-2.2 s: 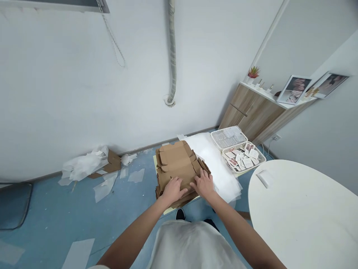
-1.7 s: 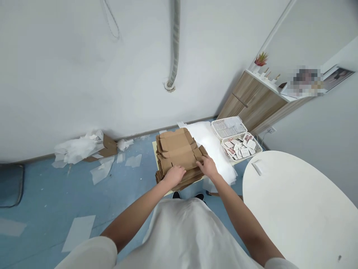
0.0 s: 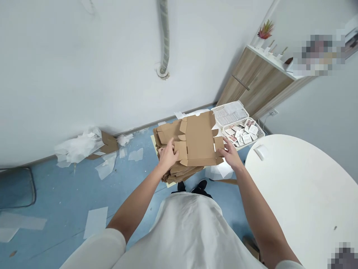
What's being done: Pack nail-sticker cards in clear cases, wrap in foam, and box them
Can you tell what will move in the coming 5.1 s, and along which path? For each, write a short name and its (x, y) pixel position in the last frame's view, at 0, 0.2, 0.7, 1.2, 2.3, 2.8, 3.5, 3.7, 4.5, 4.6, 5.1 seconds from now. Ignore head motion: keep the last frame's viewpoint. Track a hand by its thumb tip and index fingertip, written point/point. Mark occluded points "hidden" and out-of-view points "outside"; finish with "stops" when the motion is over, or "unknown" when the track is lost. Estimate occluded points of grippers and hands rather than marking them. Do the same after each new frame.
brown cardboard mailer box: (199, 140) (212, 145) (272, 172) (308, 212) (300, 209) (297, 209) (298, 207) (293, 204) (292, 202) (292, 201) (286, 200)
left hand: (177, 152)/(173, 138) (188, 149)/(185, 135) (242, 163)/(241, 149) (272, 183)/(271, 172) (274, 196)/(277, 185) (268, 205)/(280, 203) (271, 207)/(290, 202) (264, 198)/(271, 182) (269, 195)/(266, 190) (273, 199)/(268, 191) (263, 189)/(263, 187)
right hand: (219, 149)/(222, 137) (222, 154)/(234, 141) (277, 181)/(283, 183) (326, 236)/(315, 225) (310, 233)/(312, 229) (311, 221)/(310, 216) (281, 225)/(297, 210) (279, 224)/(295, 210) (278, 219)/(291, 205) (276, 217)/(290, 204) (269, 219)/(285, 204)

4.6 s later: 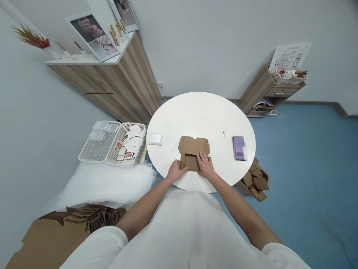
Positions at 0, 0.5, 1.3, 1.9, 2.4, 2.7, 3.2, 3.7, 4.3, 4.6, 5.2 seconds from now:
brown cardboard mailer box: (192, 155) (191, 158) (193, 155) (195, 154) (196, 155) (197, 155) (201, 148) stops
left hand: (185, 167)/(181, 164) (178, 166)/(178, 163) (187, 175)/(184, 151) (190, 175)/(187, 152) (191, 175)/(187, 153) (191, 172)/(183, 156) (193, 167)/(191, 156) (192, 171)/(184, 158) (156, 152)/(149, 147) (153, 144)/(148, 139) (153, 142)/(154, 140)
right hand: (200, 172)/(197, 154) (197, 180)/(195, 158) (202, 169)/(207, 154) (207, 164)/(208, 161) (207, 165)/(209, 164) (207, 165)/(211, 164) (212, 166)/(211, 158) (212, 167)/(215, 158) (168, 155)/(170, 153) (161, 144)/(163, 143) (161, 142)/(165, 139)

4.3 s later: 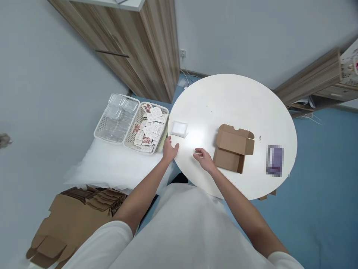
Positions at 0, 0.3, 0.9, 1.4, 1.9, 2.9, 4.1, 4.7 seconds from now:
white foam-wrapped case: (180, 129) (179, 129) (181, 129) (188, 138) (229, 156) (231, 163) (229, 161) (229, 161)
left hand: (178, 144)/(171, 136) (176, 134)/(171, 127) (176, 132)/(176, 129) (182, 143)/(182, 136) (218, 161)/(219, 150) (219, 169)/(222, 165) (214, 133)/(213, 136) (206, 129)/(213, 133)
right hand: (195, 155)/(195, 150) (187, 139)/(188, 136) (185, 134)/(189, 131) (193, 144)/(196, 139) (232, 163)/(234, 156) (229, 171)/(229, 168) (257, 143)/(242, 143) (257, 144)/(243, 142)

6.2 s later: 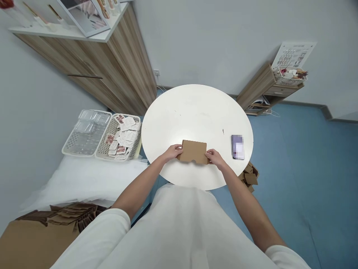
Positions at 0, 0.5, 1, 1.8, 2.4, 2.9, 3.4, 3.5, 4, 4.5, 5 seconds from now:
brown cardboard mailer box: (194, 152) (194, 154) (193, 153) (193, 155) (194, 153) (194, 154) (194, 154) (195, 154) (193, 154) (197, 157) (195, 160)
left hand: (184, 151)/(184, 147) (183, 157)/(179, 149) (181, 158)/(181, 149) (186, 162)/(183, 149) (184, 152)/(181, 143) (186, 154)/(183, 146) (182, 148)/(184, 148) (183, 149)/(183, 148) (183, 154)/(182, 149) (188, 162)/(185, 154) (193, 167)/(181, 160)
right hand: (206, 153)/(207, 153) (205, 158)/(208, 159) (206, 160)/(206, 158) (206, 161)/(207, 151) (209, 149)/(207, 156) (209, 150)/(205, 155) (210, 152)/(206, 150) (210, 151)/(206, 151) (207, 154)/(205, 150) (212, 161)/(210, 155) (209, 165)/(211, 158)

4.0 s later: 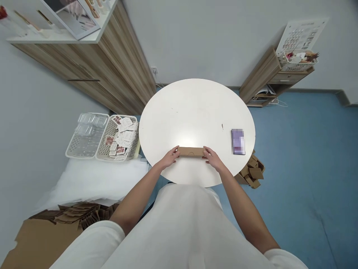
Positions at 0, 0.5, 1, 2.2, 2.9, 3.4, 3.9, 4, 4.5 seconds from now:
brown cardboard mailer box: (191, 152) (195, 154) (194, 157) (217, 174) (281, 177) (264, 162) hidden hidden hidden
left hand: (179, 152)/(179, 147) (185, 160)/(183, 152) (191, 165)/(179, 158) (211, 175)/(207, 164) (280, 187)/(272, 168) (245, 187)/(239, 178) (192, 179)/(190, 171) (183, 177)/(181, 170) (153, 189)/(148, 180)
right hand: (204, 151)/(203, 147) (209, 158)/(208, 152) (207, 161)/(210, 154) (227, 184)/(233, 176) (289, 193)/(300, 191) (259, 196)/(263, 189) (208, 177)/(204, 172) (196, 179)/(192, 175) (177, 169)/(175, 169)

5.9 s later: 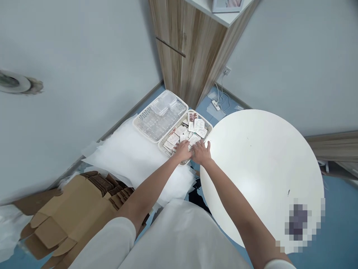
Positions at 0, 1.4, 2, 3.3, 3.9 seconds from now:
blue nail-sticker card: hidden (214, 162) (249, 205) (257, 223) (232, 197)
left hand: (191, 151)/(191, 143) (205, 166)/(204, 159) (245, 206)/(240, 197) (251, 223)/(248, 211) (227, 195)/(226, 187)
right hand: (191, 154)/(193, 146) (209, 169)/(214, 152) (250, 221)/(257, 198) (274, 227)/(265, 217) (235, 208)/(240, 191)

